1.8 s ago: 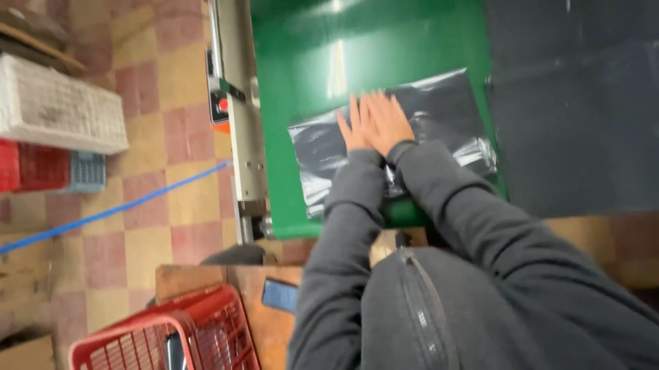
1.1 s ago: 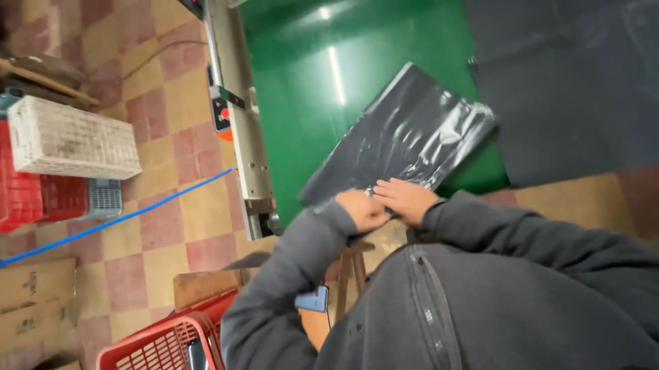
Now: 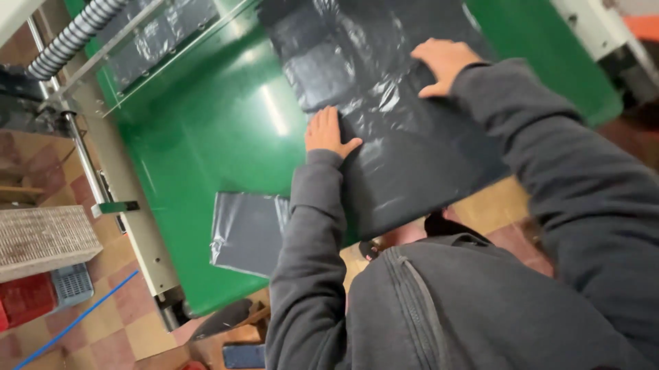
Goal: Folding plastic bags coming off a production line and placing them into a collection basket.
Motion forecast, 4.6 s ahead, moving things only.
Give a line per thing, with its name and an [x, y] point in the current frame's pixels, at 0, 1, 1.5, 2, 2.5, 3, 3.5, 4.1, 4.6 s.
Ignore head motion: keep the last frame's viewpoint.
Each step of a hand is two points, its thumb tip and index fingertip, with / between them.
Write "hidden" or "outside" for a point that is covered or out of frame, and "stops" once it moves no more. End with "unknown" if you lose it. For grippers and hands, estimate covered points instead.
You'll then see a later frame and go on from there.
narrower black plastic bag stack: [250, 232] [250, 232] [250, 232] [250, 232] [250, 232] [250, 232] [250, 232] [250, 232] [281, 228]
wide black plastic bag stack: [391, 108] [385, 55] [368, 36] [383, 41] [391, 38] [412, 73] [446, 101] [430, 126] [302, 188]
left hand: [358, 140]/[331, 107] [269, 101]/[294, 101] [308, 98]/[285, 94] [304, 50]/[327, 41] [306, 78]/[299, 74] [416, 163]/[415, 155] [383, 100]/[386, 121] [386, 173]/[371, 169] [269, 181]/[257, 182]
right hand: [421, 96]/[414, 55] outside outside unknown

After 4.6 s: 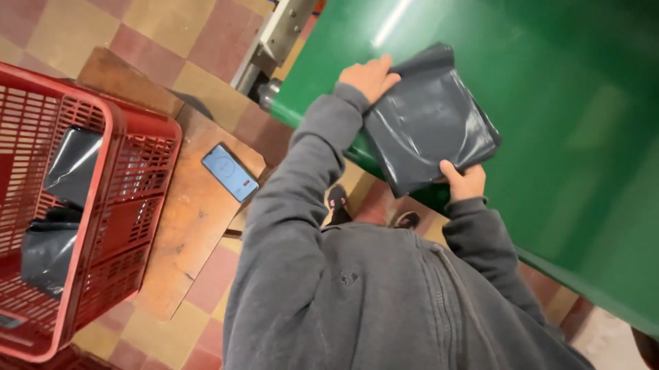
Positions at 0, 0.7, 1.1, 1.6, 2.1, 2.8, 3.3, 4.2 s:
narrower black plastic bag stack: [368, 121] [402, 165] [260, 179] [146, 276] [160, 260] hidden hidden hidden
wide black plastic bag stack: [430, 118] [409, 158] [267, 173] [136, 274] [154, 258] hidden hidden hidden
narrower black plastic bag stack: hidden hidden hidden hidden hidden outside outside [493, 148]
left hand: [398, 77]/[385, 65] [407, 123]/[401, 109] [219, 163]/[190, 145] [95, 278]/[68, 274] [150, 247]/[113, 247] [323, 153]/[328, 150] [378, 132]/[380, 138] [342, 216]/[347, 196]
right hand: [445, 162]/[451, 154] [457, 162]/[481, 125] [312, 172]/[308, 153] [174, 261]/[169, 252] [154, 251]/[145, 246] [456, 207]/[455, 200] [516, 225]/[511, 221] [652, 267]/[651, 247]

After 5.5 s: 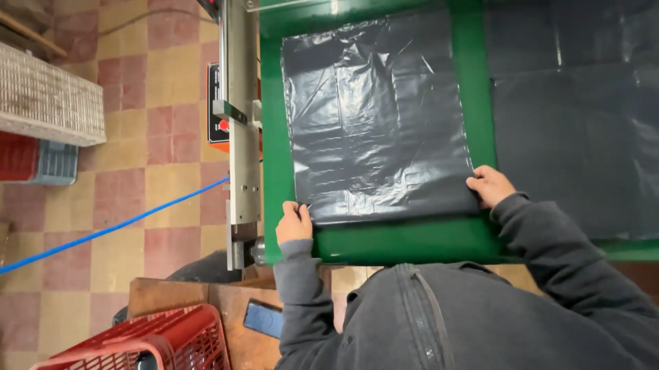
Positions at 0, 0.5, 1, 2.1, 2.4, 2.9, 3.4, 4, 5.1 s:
narrower black plastic bag stack: [376, 123] [365, 107] [381, 118] [372, 165] [393, 166] [403, 194] [345, 184] stops
wide black plastic bag stack: [577, 123] [577, 123] [577, 123] [577, 123] [577, 123] [577, 123] [528, 146] [531, 133] [530, 102]
left hand: [303, 207]/[296, 209] [324, 177]/[306, 158] [363, 112]/[368, 101] [344, 198]/[321, 162] [329, 232]/[330, 223] [344, 188]/[345, 195] [430, 220]/[418, 208] [454, 189]/[446, 189] [598, 77]/[585, 45]
right hand: [468, 180]/[470, 178] [415, 54]/[414, 9] unknown

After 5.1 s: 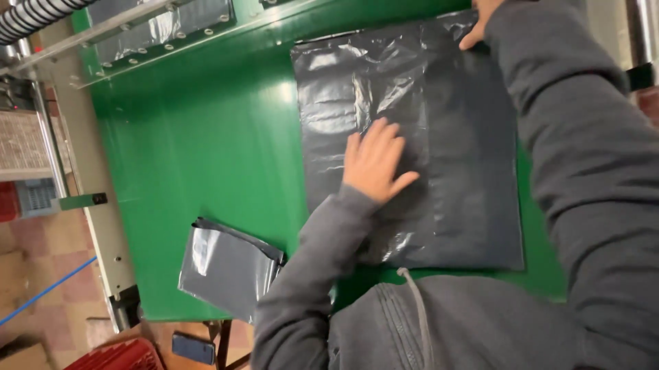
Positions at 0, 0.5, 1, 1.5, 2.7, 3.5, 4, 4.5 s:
narrower black plastic bag stack: [229, 267] [229, 267] [229, 267] [229, 267] [229, 267] [300, 279] outside outside
wide black plastic bag stack: [407, 144] [401, 175] [397, 221] [429, 275] [295, 287] [298, 273] outside outside
left hand: [416, 176]/[398, 139] [272, 111]/[314, 106] [339, 244]/[320, 222] [400, 316]/[408, 306] [227, 327]/[214, 319] [262, 268]/[252, 257] outside unknown
right hand: [460, 40]/[475, 3] [487, 196]/[472, 187] [481, 262]/[467, 249] [424, 311]/[402, 296] [350, 282]/[355, 266] [335, 269]/[333, 250] [245, 361]/[237, 351] outside

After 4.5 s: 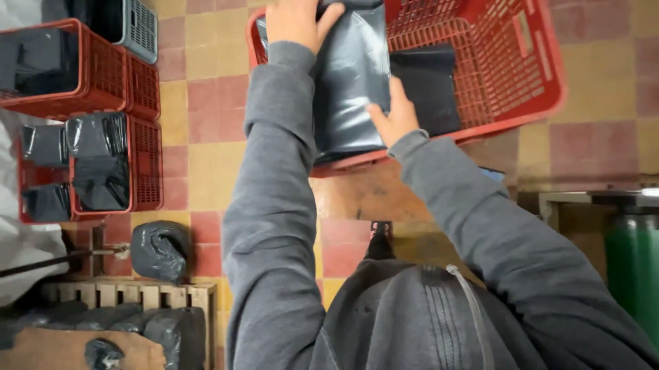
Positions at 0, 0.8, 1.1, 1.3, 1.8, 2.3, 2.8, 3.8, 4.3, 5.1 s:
narrower black plastic bag stack: [350, 87] [351, 109] [361, 33] hidden hidden hidden hidden hidden hidden hidden
wide black plastic bag stack: [350, 82] [351, 105] [366, 32] hidden hidden hidden hidden hidden hidden hidden
right hand: [372, 102]/[382, 74] [377, 123]/[377, 98] [549, 132]/[555, 112] [644, 198]/outside outside outside outside outside outside outside

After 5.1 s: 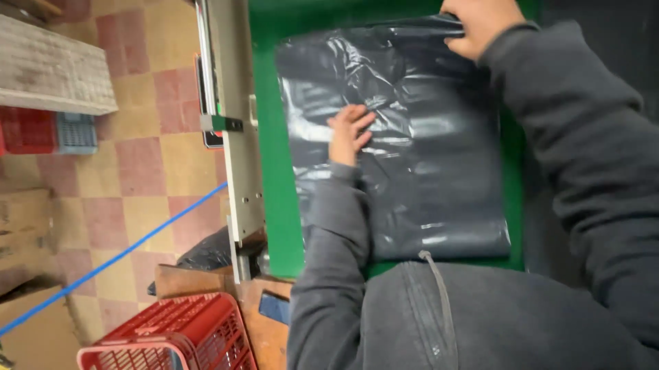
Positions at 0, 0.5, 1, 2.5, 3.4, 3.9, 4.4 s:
narrower black plastic bag stack: [396, 144] [415, 165] [421, 167] [324, 196] stops
wide black plastic bag stack: [618, 46] [618, 46] [618, 46] [589, 134] [629, 40] [622, 20] outside
left hand: [331, 114]/[355, 104] [294, 141]/[298, 125] [351, 255]/[352, 224] [467, 232]/[457, 227] [507, 106]/[490, 103] [516, 84]/[498, 71] outside
right hand: [448, 41]/[449, 19] [502, 227]/[489, 220] [390, 263]/[381, 226] outside outside unknown

